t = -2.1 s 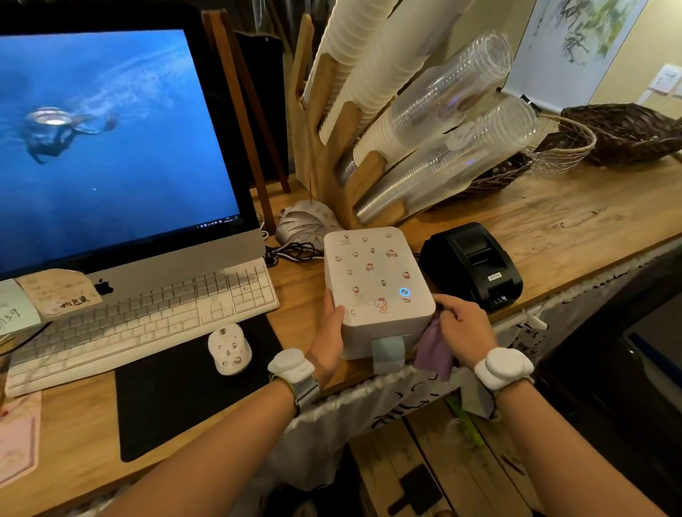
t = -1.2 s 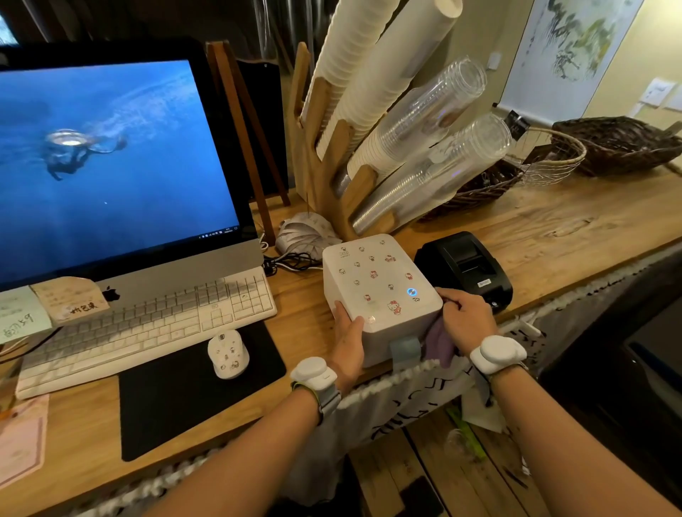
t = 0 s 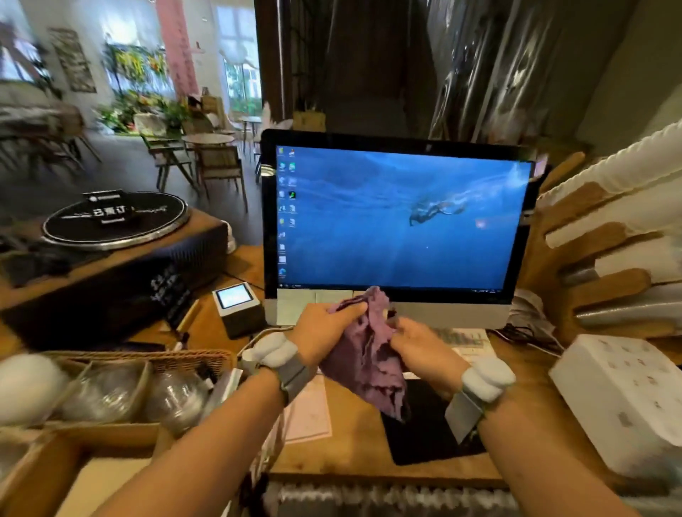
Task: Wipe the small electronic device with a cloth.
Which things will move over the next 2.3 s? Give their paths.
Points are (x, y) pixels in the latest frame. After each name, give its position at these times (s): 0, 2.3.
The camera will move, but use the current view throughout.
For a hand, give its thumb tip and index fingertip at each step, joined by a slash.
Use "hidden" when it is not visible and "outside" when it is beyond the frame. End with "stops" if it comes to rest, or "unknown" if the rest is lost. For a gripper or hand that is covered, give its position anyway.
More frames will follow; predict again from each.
purple cloth: (368, 352) (215, 296)
left hand: (366, 305)/(365, 323) (223, 313)/(205, 308)
right hand: (383, 335)/(373, 339) (228, 308)/(224, 287)

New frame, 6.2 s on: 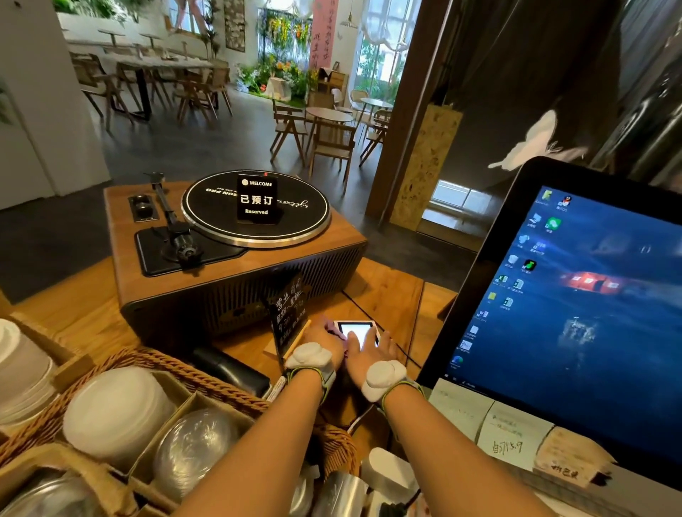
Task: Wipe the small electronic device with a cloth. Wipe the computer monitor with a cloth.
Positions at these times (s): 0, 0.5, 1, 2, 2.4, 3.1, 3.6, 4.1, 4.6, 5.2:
purple cloth: (339, 335) (338, 345) (333, 328) (348, 357) (354, 368) (362, 364) (355, 360) (352, 329) (493, 307) outside
right hand: (352, 334)/(375, 328) (352, 338)/(373, 328) (341, 321)/(337, 321) (335, 391)/(358, 350) (353, 384)/(349, 366) (365, 379)/(383, 359) (361, 375)/(378, 367) (368, 329)/(368, 317) (562, 218)/(529, 242) outside

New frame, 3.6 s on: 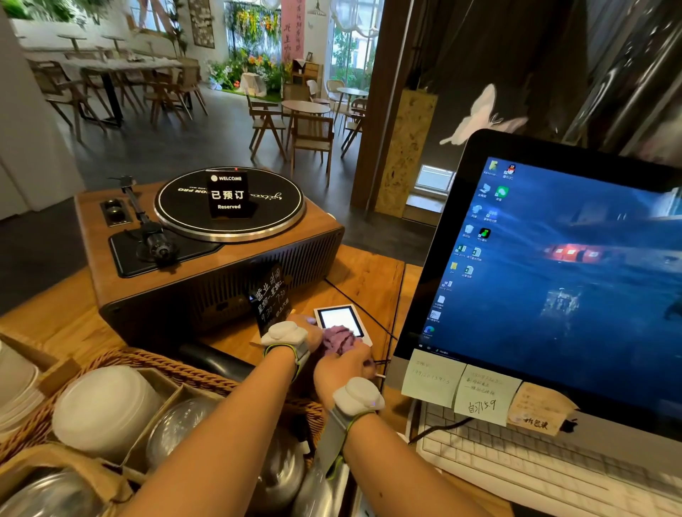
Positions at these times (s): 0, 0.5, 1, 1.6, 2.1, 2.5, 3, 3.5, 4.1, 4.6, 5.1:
purple cloth: (338, 341) (329, 311) (444, 272) outside (520, 171) (498, 182) (479, 270) (506, 271) (633, 182) (623, 311) (645, 331)
left hand: (320, 335)/(316, 326) (316, 268)/(325, 289) (457, 247)/(458, 225) (464, 192)/(453, 202) (438, 198)/(447, 210) (407, 199)/(424, 222) (445, 220)/(450, 222) (437, 225)/(444, 223) (437, 223)/(440, 219) (475, 206)/(467, 190) outside
right hand: (343, 354)/(360, 346) (342, 307)/(342, 297) (496, 184)/(473, 210) (652, 122)/(673, 98) (458, 216)/(484, 140) (451, 231)/(466, 167) (483, 300)/(465, 256) (494, 307)/(485, 258) (608, 222)/(619, 163) (621, 335)/(604, 296) (636, 362)/(632, 318)

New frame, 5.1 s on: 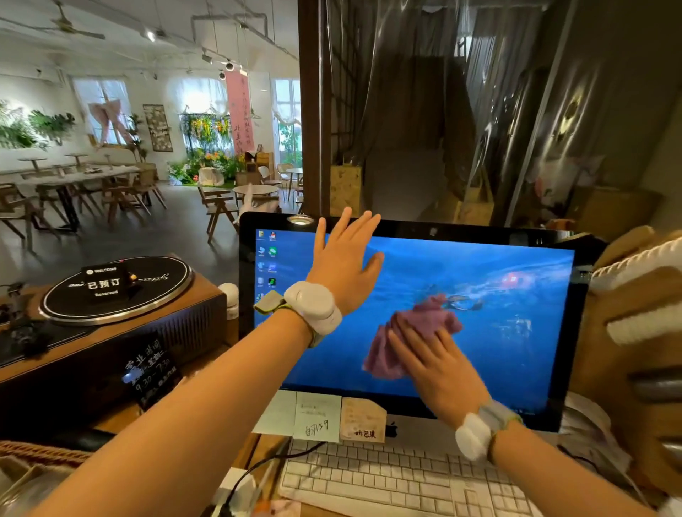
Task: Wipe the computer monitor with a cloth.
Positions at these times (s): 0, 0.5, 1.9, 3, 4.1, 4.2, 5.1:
purple cloth: (410, 335) (466, 259) (532, 368) (465, 423) (613, 452) (618, 467) outside
left hand: (381, 249)/(378, 211) (403, 242)/(400, 210) (488, 364)/(497, 357) (447, 431)/(471, 430) (594, 435)/(579, 387) (607, 444)/(596, 409) outside
right hand: (416, 361)/(394, 327) (462, 285)/(454, 243) (521, 399)/(536, 355) (455, 452)/(468, 419) unknown

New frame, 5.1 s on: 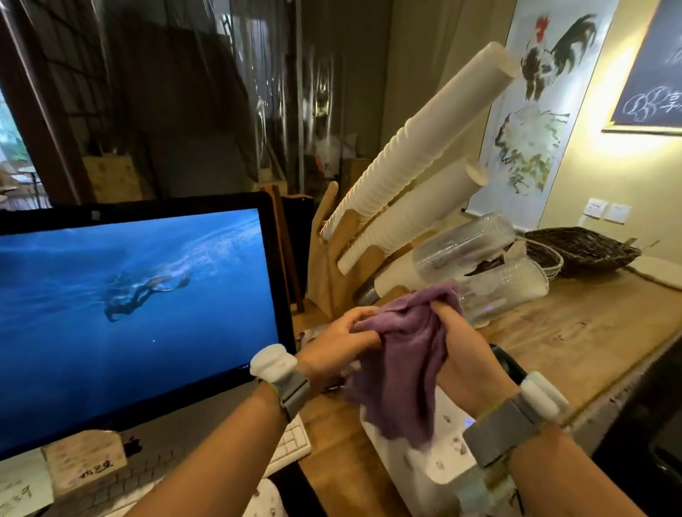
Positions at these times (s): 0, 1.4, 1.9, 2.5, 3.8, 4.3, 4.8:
purple cloth: (403, 360) (467, 410) (441, 354) (460, 416) (456, 420) (462, 422) (458, 431)
left hand: (385, 342)/(389, 314) (436, 321)/(447, 327) (432, 261)/(434, 266) (424, 426)/(433, 420) (416, 399)/(425, 394) (447, 432)/(425, 417) (431, 439)/(443, 409)
right hand: (424, 300)/(408, 299) (522, 335)/(498, 332) (509, 294)/(516, 292) (511, 459)/(505, 448) (501, 431)/(489, 422) (483, 433)/(496, 440) (489, 480)/(484, 439)

